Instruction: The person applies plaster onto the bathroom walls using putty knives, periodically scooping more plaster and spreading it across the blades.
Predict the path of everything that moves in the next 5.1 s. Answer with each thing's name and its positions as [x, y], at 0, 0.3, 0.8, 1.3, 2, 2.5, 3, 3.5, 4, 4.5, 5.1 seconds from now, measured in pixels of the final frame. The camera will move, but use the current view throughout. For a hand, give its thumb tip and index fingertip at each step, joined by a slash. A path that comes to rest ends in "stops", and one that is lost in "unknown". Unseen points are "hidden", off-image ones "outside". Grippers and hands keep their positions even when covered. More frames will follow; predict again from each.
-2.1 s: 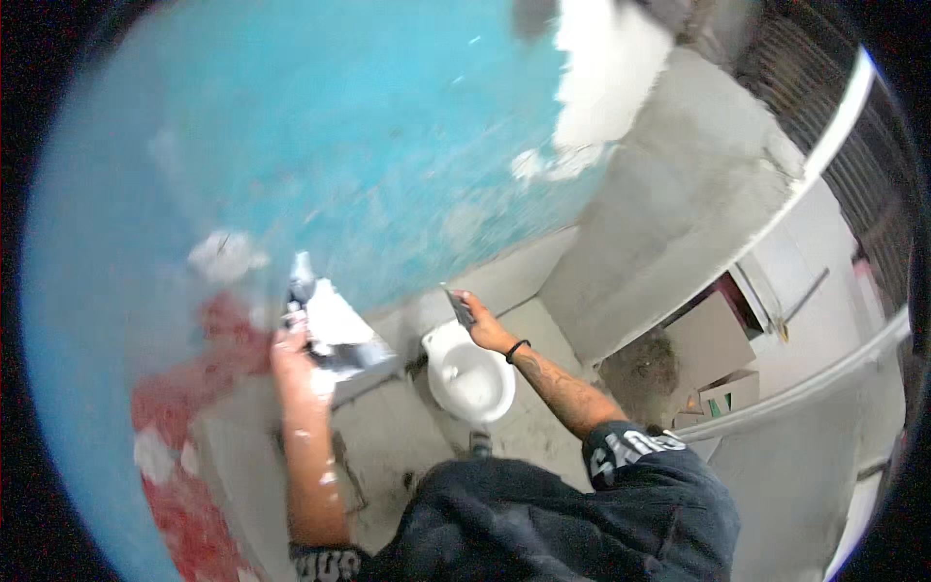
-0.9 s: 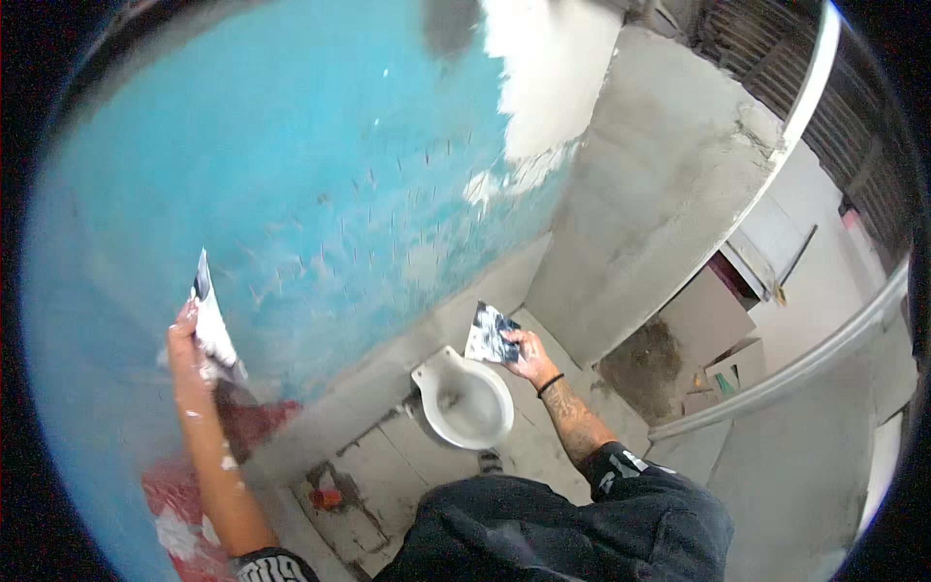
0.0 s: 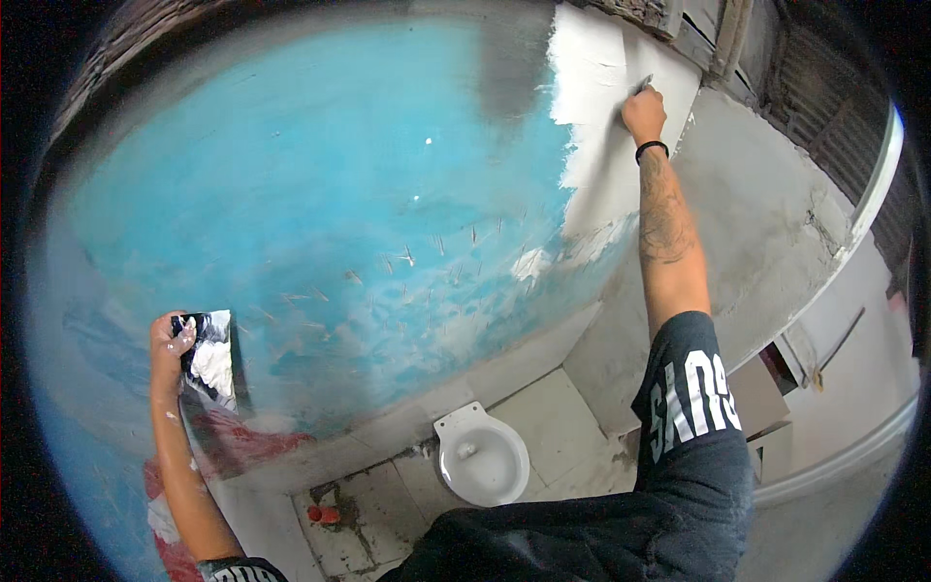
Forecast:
wide steel putty knife: [207, 355] [215, 360] [213, 352] [209, 357] [218, 360] [221, 356] [225, 353] [196, 372] [207, 365] [213, 357] [194, 378]
dark steel putty knife: [642, 87] [598, 82] [591, 108] [693, 87] [639, 45] [582, 29] [631, 139] [666, 115] [619, 96] [524, 125] [676, 107]
left hand: [191, 330]/[190, 322] [197, 331]/[196, 325] [203, 324]/[204, 316] [190, 333]/[184, 324] [197, 337]/[194, 329] [203, 325]/[201, 324] [201, 329]/[196, 322] [176, 350]/[168, 343] [187, 345]/[181, 346] [196, 332]/[193, 330] [177, 355]/[169, 346]
right hand: [635, 97]/[643, 91] [589, 98]/[603, 93] [590, 125]/[598, 98] [684, 93]/[687, 91] [628, 55]/[636, 55] [578, 42]/[592, 36] [630, 143]/[640, 109] [665, 118]/[674, 108] [609, 107]/[626, 97] [527, 142]/[545, 105] [675, 111]/[679, 108]

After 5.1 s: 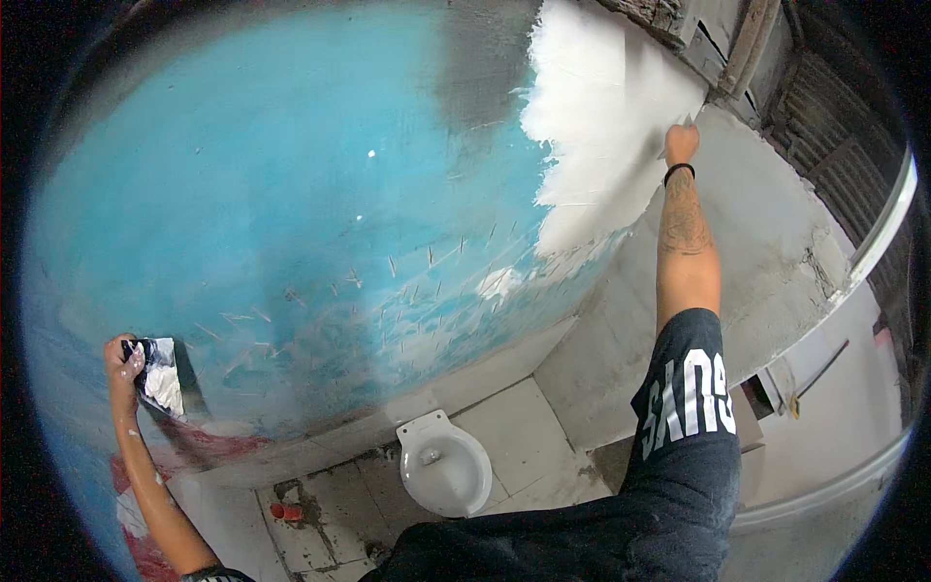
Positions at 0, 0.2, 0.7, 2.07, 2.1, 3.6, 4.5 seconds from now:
wide steel putty knife: [156, 374] [160, 371] [168, 364] [231, 523] [232, 523] [76, 376] [91, 393]
dark steel putty knife: [685, 124] [685, 111] [548, 56] [309, 546] [294, 549] [619, 268] [526, 259]
left hand: [139, 350]/[133, 340] [142, 348]/[136, 341] [156, 334]/[150, 328] [206, 510]/[210, 499] [208, 510]/[212, 499] [64, 319]/[58, 324] [69, 335]/[68, 324]
right hand: [685, 128]/[688, 125] [677, 111]/[685, 108] [547, 79]/[562, 64] [344, 551]/[283, 540] [335, 557]/[276, 545] [620, 269]/[630, 258] [512, 275]/[537, 254]

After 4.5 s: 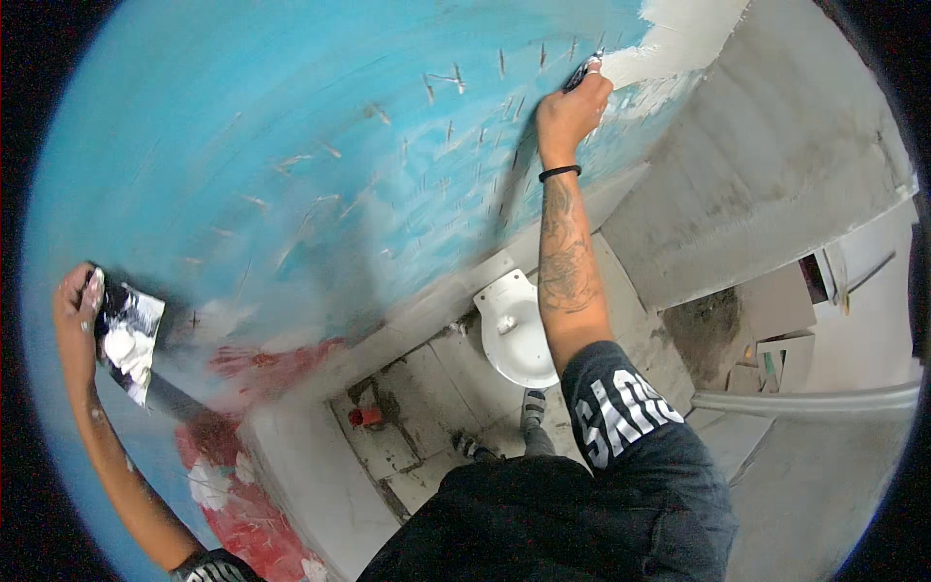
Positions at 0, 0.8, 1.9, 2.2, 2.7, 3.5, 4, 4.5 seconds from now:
wide steel putty knife: [128, 336] [127, 332] [123, 340] [123, 346] [184, 306] [317, 430] [339, 418] [342, 414]
dark steel putty knife: [582, 74] [676, 85] [668, 84] [617, 76] [436, 253] [372, 416] [372, 433] [389, 447]
left hand: [94, 287]/[92, 279] [102, 281]/[97, 282] [96, 298]/[93, 290] [96, 294]/[95, 286] [146, 289]/[151, 272] [297, 431]/[299, 420] [314, 416]/[325, 412] [318, 414]/[327, 409]
right hand: [570, 91]/[593, 68] [666, 97]/[676, 80] [658, 95]/[670, 80] [610, 89]/[627, 71] [451, 267]/[451, 231] [410, 418]/[355, 419] [408, 424]/[353, 433] [425, 434]/[382, 448]

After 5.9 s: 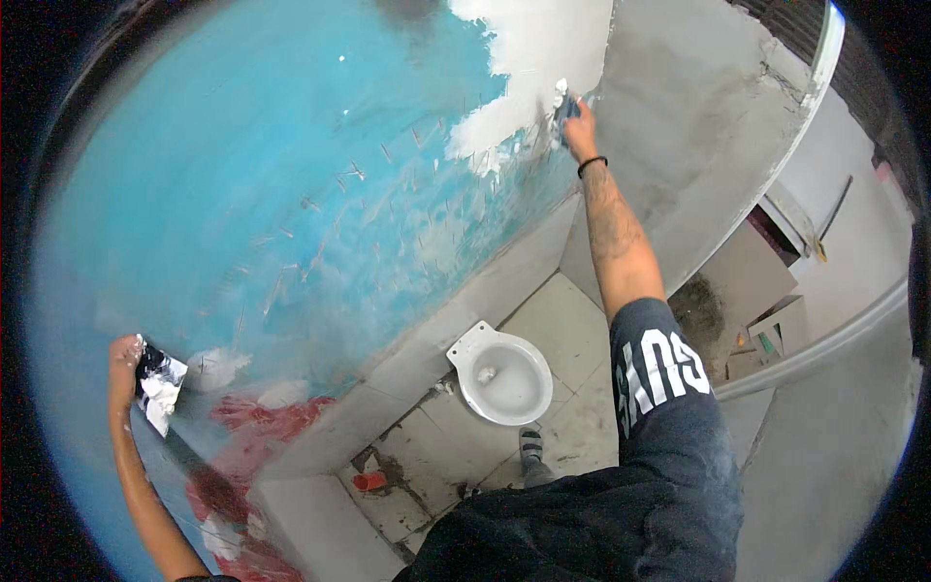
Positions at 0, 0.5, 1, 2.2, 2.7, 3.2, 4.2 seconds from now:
wide steel putty knife: [159, 384] [166, 390] [173, 387] [164, 396] [169, 390] [154, 403] [156, 409]
dark steel putty knife: [564, 111] [560, 86] [513, 89] [558, 78] [481, 101] [573, 116] [567, 106]
left hand: [136, 350]/[138, 347] [137, 349]/[136, 364] [146, 346]/[139, 361] [136, 362]/[136, 362] [141, 356]/[139, 362] [130, 366]/[129, 363] [131, 374]/[129, 368]
right hand: [567, 118]/[566, 96] [556, 98]/[559, 79] [504, 104]/[518, 82] [555, 90]/[564, 70] [477, 117]/[492, 86] [570, 125]/[576, 101] [560, 116]/[572, 93]

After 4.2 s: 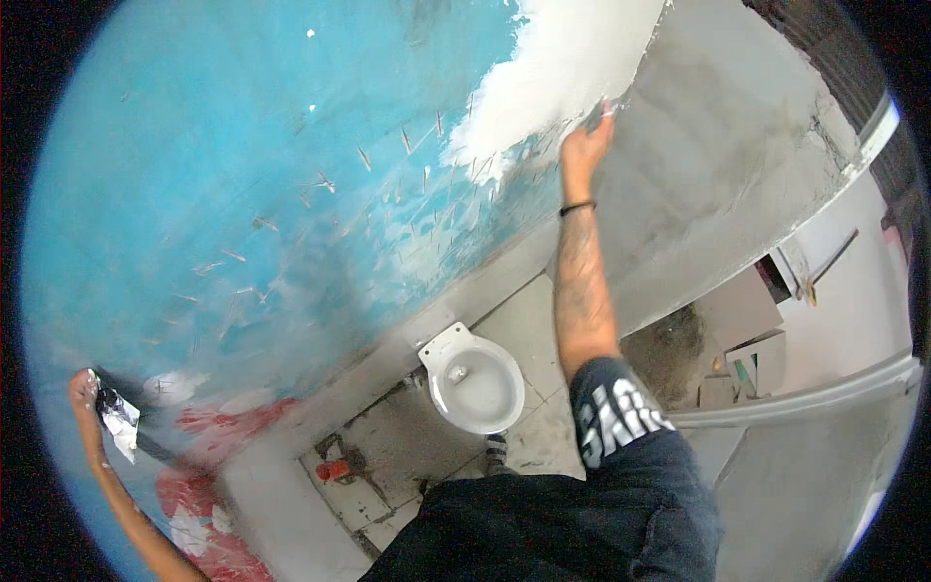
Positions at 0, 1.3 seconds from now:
wide steel putty knife: [116, 418] [297, 391]
dark steel putty knife: [594, 118] [388, 376]
left hand: [91, 381]/[88, 373] [262, 401]/[267, 385]
right hand: [583, 129]/[602, 104] [406, 399]/[412, 330]

